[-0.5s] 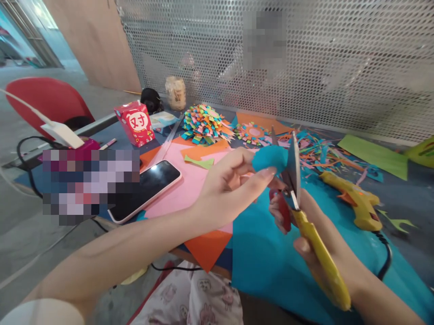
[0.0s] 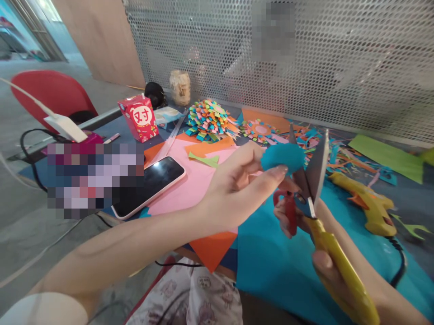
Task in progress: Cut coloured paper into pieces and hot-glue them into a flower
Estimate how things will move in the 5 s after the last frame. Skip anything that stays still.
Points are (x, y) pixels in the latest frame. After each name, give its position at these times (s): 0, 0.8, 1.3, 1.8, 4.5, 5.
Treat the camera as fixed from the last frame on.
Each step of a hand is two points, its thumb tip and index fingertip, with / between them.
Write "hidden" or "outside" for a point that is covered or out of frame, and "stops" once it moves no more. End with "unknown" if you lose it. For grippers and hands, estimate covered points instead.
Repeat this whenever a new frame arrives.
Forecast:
yellow and red scissors: (311, 215) (312, 215) (312, 216) (308, 215) (337, 191) (346, 204)
small blue paper circle: (283, 159) (286, 162) (285, 161) (281, 163) (298, 173) (299, 203)
left hand: (304, 165)/(272, 174) (299, 169)/(274, 179) (312, 169)/(279, 183) (302, 170)/(285, 185) (293, 182)/(284, 177) (284, 203)/(285, 204)
right hand: (312, 248)/(284, 215) (311, 251)/(283, 219) (318, 253)/(287, 227) (312, 249)/(284, 223) (333, 201)/(307, 200) (293, 208)/(336, 199)

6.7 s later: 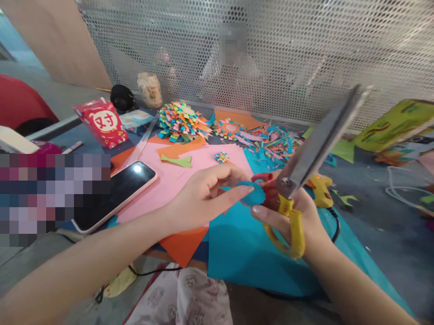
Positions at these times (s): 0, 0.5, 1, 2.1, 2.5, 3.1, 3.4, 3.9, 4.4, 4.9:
yellow and red scissors: (290, 188) (268, 202) (269, 204) (268, 203) (268, 203) (260, 173) (253, 174) (261, 180) stops
small blue paper circle: (251, 193) (233, 174) (232, 177) (231, 175) (231, 176) (226, 155) (230, 167) (211, 173) (212, 159) (218, 161)
left hand: (256, 189)/(251, 192) (242, 173)/(233, 171) (245, 174)/(225, 177) (245, 171)/(229, 173) (241, 174)/(227, 174) (226, 158)/(227, 149) (231, 169)/(227, 164) (207, 158)/(209, 157) (207, 158)/(210, 153) (218, 163)/(221, 160)
right hand: (246, 205)/(264, 192) (248, 212)/(250, 202) (244, 221)/(249, 203) (251, 215)/(247, 205) (249, 218)/(250, 208) (249, 178)/(275, 175) (255, 176)/(264, 172) (223, 178)/(212, 165) (217, 169)/(215, 175) (254, 144)/(246, 140)

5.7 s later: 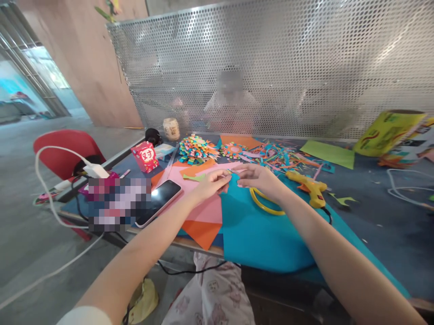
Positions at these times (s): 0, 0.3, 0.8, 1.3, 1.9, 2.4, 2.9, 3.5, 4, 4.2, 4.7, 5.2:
green paper scrap: (195, 178) (195, 178) (195, 178) (204, 178) (216, 176) (227, 182) (231, 187) (237, 175) (233, 176) (229, 176) (225, 185) (226, 186)
orange paper strip: (197, 169) (197, 169) (197, 169) (197, 169) (197, 169) (197, 169) (197, 169) (202, 168) (203, 170) (204, 171) (203, 172) (204, 159)
left hand: (235, 176)/(228, 182) (234, 175)/(228, 183) (199, 176)/(200, 170) (198, 179)/(203, 177) (219, 176)/(214, 177) (226, 189)/(223, 181) (230, 194)/(228, 189) (197, 176)/(195, 170) (195, 178)/(192, 170) (192, 175)/(194, 172) (199, 179)/(191, 170) (191, 169)/(194, 167)
right hand: (236, 183)/(232, 171) (238, 182)/(232, 167) (238, 188)/(231, 184) (233, 195)/(227, 192) (230, 198)/(225, 189) (231, 185)/(228, 177) (232, 186)/(233, 187) (245, 174)/(244, 178) (244, 177)/(240, 178) (241, 179)/(234, 178) (240, 183)/(235, 186) (264, 198)/(263, 189)

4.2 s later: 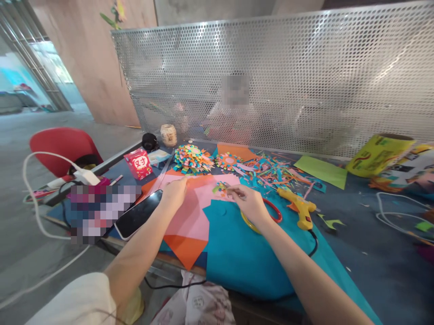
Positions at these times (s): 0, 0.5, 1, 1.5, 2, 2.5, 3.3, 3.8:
yellow and red scissors: (256, 209) (256, 209) (246, 204) (255, 189) (245, 187) (251, 182) (264, 183) (252, 186)
green paper scrap: (219, 190) (213, 200) stops
orange paper strip: (197, 181) (195, 182) (196, 170) (204, 155) (214, 163) (218, 166) (221, 185) (209, 163)
left hand: (184, 185)/(186, 181) (190, 189)/(184, 179) (182, 179)/(186, 177) (210, 173)/(207, 172) (219, 174)/(212, 179) (208, 175)/(203, 181) (210, 182)/(199, 181) (203, 166)/(191, 159)
right hand: (231, 193)/(225, 191) (229, 197)/(225, 200) (253, 213)/(253, 203) (257, 196)/(259, 187) (236, 193)/(246, 194) (244, 187)/(250, 197) (239, 189)/(252, 184) (238, 189)/(252, 188)

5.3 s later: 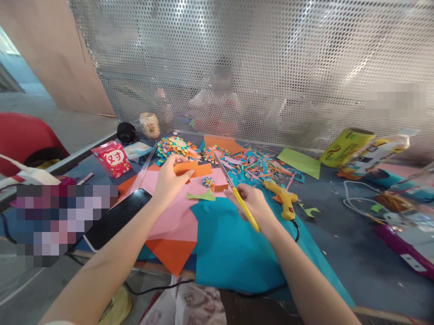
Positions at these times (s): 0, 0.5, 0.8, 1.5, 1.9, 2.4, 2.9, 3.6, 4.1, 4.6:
yellow and red scissors: (235, 190) (238, 185) (238, 186) (241, 188) (239, 189) (237, 191) (229, 196) (228, 201) (229, 199) (230, 197)
orange paper strip: (193, 169) (181, 178) stops
small orange paper piece: (221, 188) (221, 188) (223, 215) (216, 199) (220, 199) (222, 191) (199, 164) (207, 178) (207, 175) (205, 170)
left hand: (191, 170)/(185, 163) (222, 228)/(229, 205) (227, 219)/(231, 214) (223, 201)/(219, 194) (220, 195)/(222, 194) (216, 191)/(214, 192) (205, 170)/(199, 176) (219, 185)/(215, 187) (218, 182)/(210, 190) (209, 175)/(200, 183)
right hand: (221, 189)/(238, 200) (226, 184)/(242, 195) (227, 185)/(242, 195) (220, 196)/(229, 189) unknown

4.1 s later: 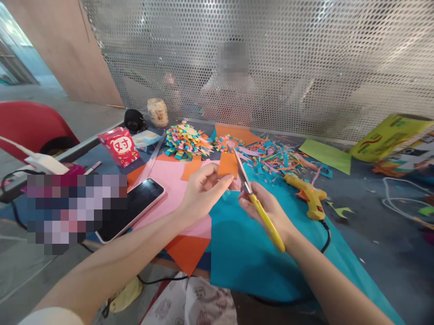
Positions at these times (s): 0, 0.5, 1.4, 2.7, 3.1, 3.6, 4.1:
small orange paper piece: (229, 165) (225, 159) (226, 158) (224, 159) (221, 158) (223, 160) (218, 160)
left hand: (241, 174)/(229, 183) (230, 165)/(218, 175) (224, 160)/(217, 167) (220, 157)/(214, 160) (212, 154)/(214, 158) (216, 156)/(216, 159) (213, 151)/(209, 152)

